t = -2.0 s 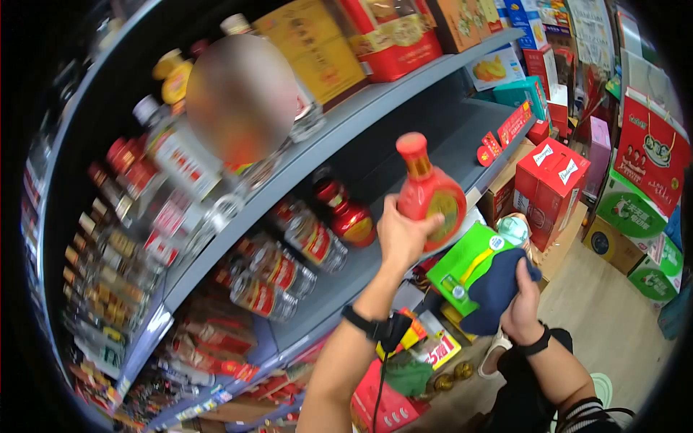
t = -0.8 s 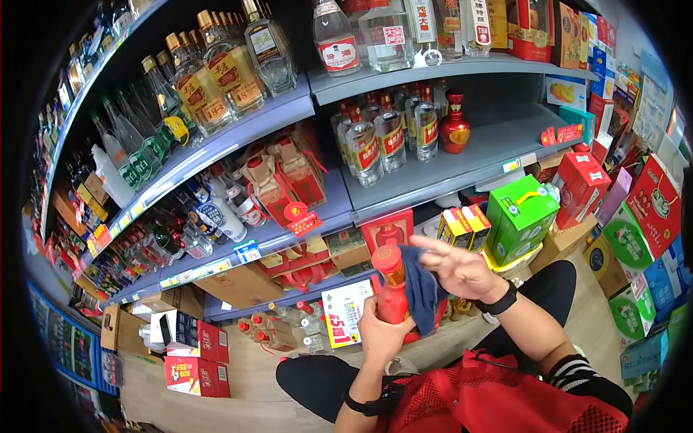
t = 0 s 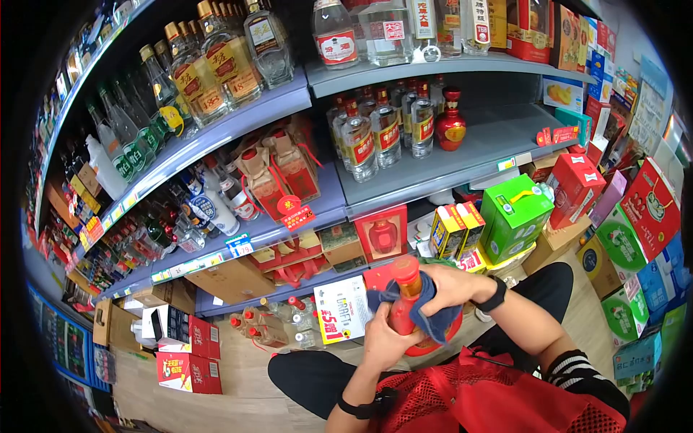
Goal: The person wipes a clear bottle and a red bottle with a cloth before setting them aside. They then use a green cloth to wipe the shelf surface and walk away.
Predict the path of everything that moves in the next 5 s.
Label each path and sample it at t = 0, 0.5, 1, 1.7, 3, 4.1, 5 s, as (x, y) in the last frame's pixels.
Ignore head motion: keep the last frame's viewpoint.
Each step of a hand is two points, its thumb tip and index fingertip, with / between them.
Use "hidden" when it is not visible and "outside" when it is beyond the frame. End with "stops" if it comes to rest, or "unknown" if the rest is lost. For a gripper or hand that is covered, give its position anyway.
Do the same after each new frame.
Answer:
flat oval red bottle with gold neck: (406, 309) (407, 295) (413, 301) (422, 308) (381, 270) (391, 303) (393, 311)
dark blue cloth: (424, 306) (404, 308) (412, 298) (404, 282) (433, 290) (428, 288) (437, 290)
left hand: (427, 330)/(400, 306) (422, 313)/(396, 308) (424, 319)/(395, 295) (390, 309)/(409, 301) (371, 307)/(386, 282) (365, 327)/(376, 302) (366, 335)/(376, 308)
right hand: (420, 315)/(396, 281) (394, 294)/(405, 265) (406, 293)/(400, 272) (429, 263)/(409, 243) (395, 322)/(432, 274) (413, 283)/(392, 249) (424, 295)/(396, 254)

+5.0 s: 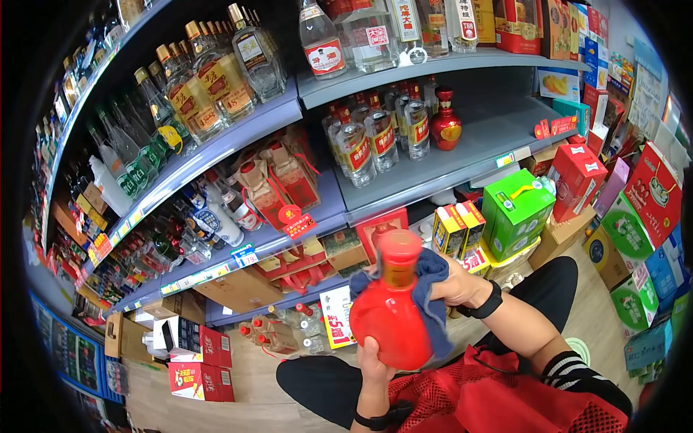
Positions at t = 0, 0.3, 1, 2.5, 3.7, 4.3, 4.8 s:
flat oval red bottle with gold neck: (391, 314) (395, 310) (403, 326) (390, 312) (391, 307) (396, 333) (373, 297)
dark blue cloth: (429, 292) (414, 291) (388, 303) (419, 260) (434, 292) (399, 303) (428, 324)
left hand: (364, 338)/(375, 311) (389, 340)/(362, 319) (377, 344)/(380, 318) (370, 332)/(361, 309) (365, 331)/(374, 304) (391, 325)/(427, 323) (350, 327)/(364, 297)
right hand: (415, 297)/(388, 258) (405, 289)/(396, 265) (396, 309)/(389, 282) (424, 226)/(408, 245) (416, 297)/(401, 253) (385, 305)/(374, 274) (419, 330)/(414, 290)

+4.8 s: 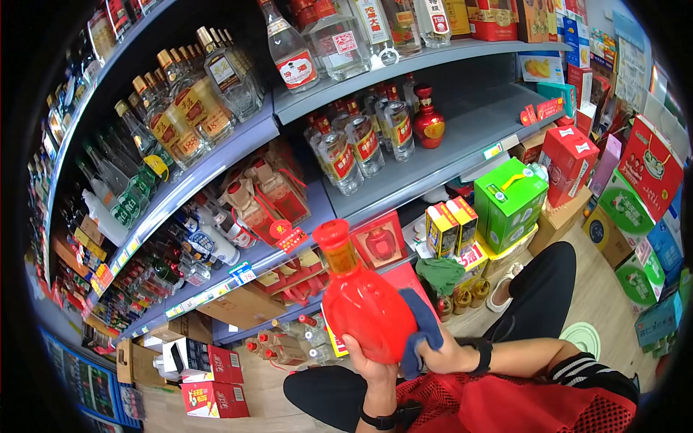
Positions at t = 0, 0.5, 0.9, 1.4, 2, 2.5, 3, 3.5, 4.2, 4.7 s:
flat oval red bottle with gold neck: (365, 306) (383, 311) (380, 305) (384, 343) (365, 322) (360, 313) (380, 326) (391, 321) (390, 318) (396, 326)
dark blue cloth: (420, 329) (428, 314) (418, 315) (424, 329) (378, 275) (406, 312) (392, 289) (446, 323) (441, 309) (418, 310)
left hand: (343, 338)/(357, 307) (370, 347)/(358, 317) (365, 348)/(361, 320) (349, 341)/(378, 292) (368, 314)/(351, 289) (344, 322)/(325, 294) (378, 328)/(353, 301) (393, 346)/(356, 303) (387, 322)/(378, 298) (402, 323)/(384, 303)
right hand: (412, 336)/(404, 296) (403, 341)/(401, 273) (400, 337)/(396, 275) (414, 346)/(381, 313) (372, 312)/(372, 272) (404, 345)/(404, 306) (383, 303)/(372, 274) (420, 298)/(392, 306) (424, 285)/(406, 291) (384, 278)/(382, 286)

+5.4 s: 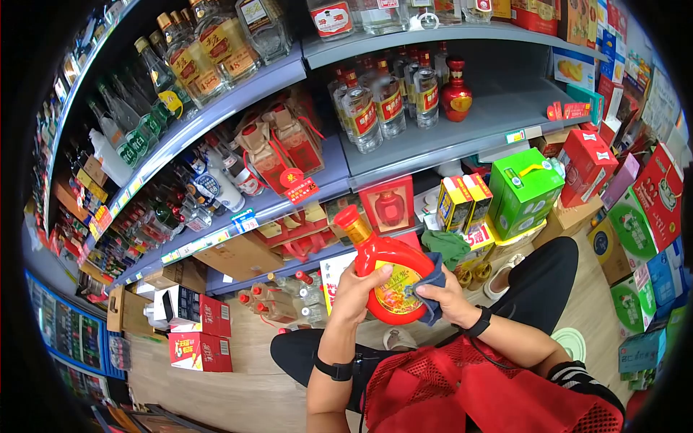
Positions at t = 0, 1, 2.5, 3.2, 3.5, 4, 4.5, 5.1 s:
flat oval red bottle with gold neck: (390, 276) (376, 277) (416, 295) (409, 302) stops
dark blue cloth: (432, 287) (404, 253) (414, 265) (438, 260) (426, 272) (439, 250) (412, 251) (413, 253)
left hand: (389, 272)/(383, 252) (382, 295)/(365, 260) (434, 317)/(405, 277) (424, 342)/(408, 294) (435, 337)/(408, 293) (430, 345)/(408, 296) (428, 319)/(391, 290) (417, 319)/(388, 290)
right hand: (419, 290)/(416, 258) (387, 282)/(400, 237) (407, 275)/(403, 253) (427, 273)/(414, 268) (412, 264)/(407, 252) (438, 254)/(415, 239) (410, 272)/(404, 256) (417, 247)/(404, 251)

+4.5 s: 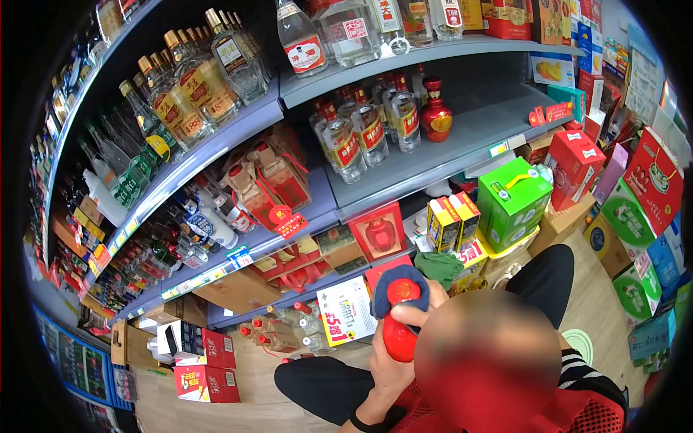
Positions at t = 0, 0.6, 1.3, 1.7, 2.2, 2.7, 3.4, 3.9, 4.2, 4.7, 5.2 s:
flat oval red bottle with gold neck: (400, 332) (399, 332) (364, 304) (351, 305) (369, 313) (350, 325) (388, 263) (400, 250) (398, 255) (390, 261) (393, 260)
dark blue cloth: (394, 284) (396, 285) (423, 304) (421, 314) (419, 329) (477, 250) (476, 264) (470, 249) (469, 250) (465, 260) (428, 289)
left hand: (421, 343)/(381, 320) (410, 344)/(379, 319) (358, 324)/(340, 294) (368, 334)/(317, 309) (385, 336)/(331, 317) (364, 339)/(334, 319) (399, 279)/(382, 261) (404, 266)/(391, 248) (393, 270)/(387, 248) (382, 275)/(372, 255) (427, 305)/(399, 279)
right hand: (393, 305)/(387, 289) (399, 280)/(388, 284) (422, 287)/(408, 295) (418, 314)/(398, 305) (415, 298)/(395, 307) (485, 227)/(470, 236) (463, 246)/(467, 258) (465, 241)/(468, 257) (462, 243)/(468, 259) (458, 257)/(463, 270) (430, 272)/(434, 285)

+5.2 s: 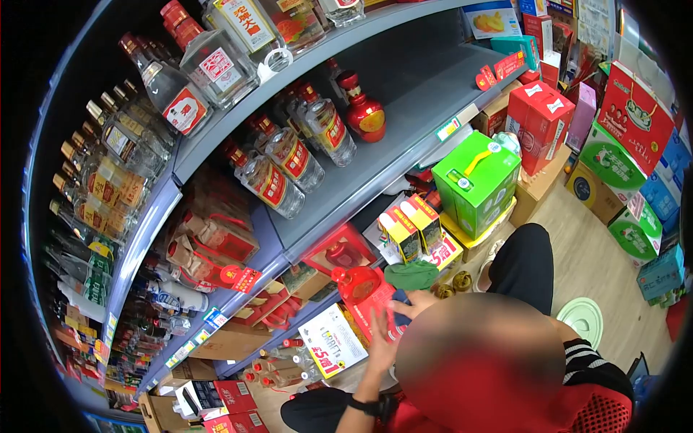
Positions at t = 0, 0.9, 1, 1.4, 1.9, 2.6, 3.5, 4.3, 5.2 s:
dark blue cloth: (397, 316) (352, 360) (352, 360) (410, 354) (473, 343) (469, 324) (456, 328) (452, 335) (342, 217)
green cloth: (412, 275) (398, 279) (398, 289) (374, 276) (363, 214) (410, 208) (379, 213) (424, 200) (406, 128)
left hand: (402, 331)/(366, 309) (341, 361)/(338, 354) (341, 360)/(339, 354) (406, 343)/(401, 337) (478, 307)/(478, 292) (477, 311)/(471, 249) (470, 270)/(496, 258) (450, 299)/(457, 291) (346, 197)/(332, 188)
right hand: (390, 306)/(402, 312) (408, 291)/(402, 285) (406, 289)/(401, 283) (388, 264)/(378, 258) (389, 231)/(378, 221) (424, 188)/(420, 179) (409, 179)/(390, 173) (455, 178)/(448, 162) (395, 136)/(394, 121)

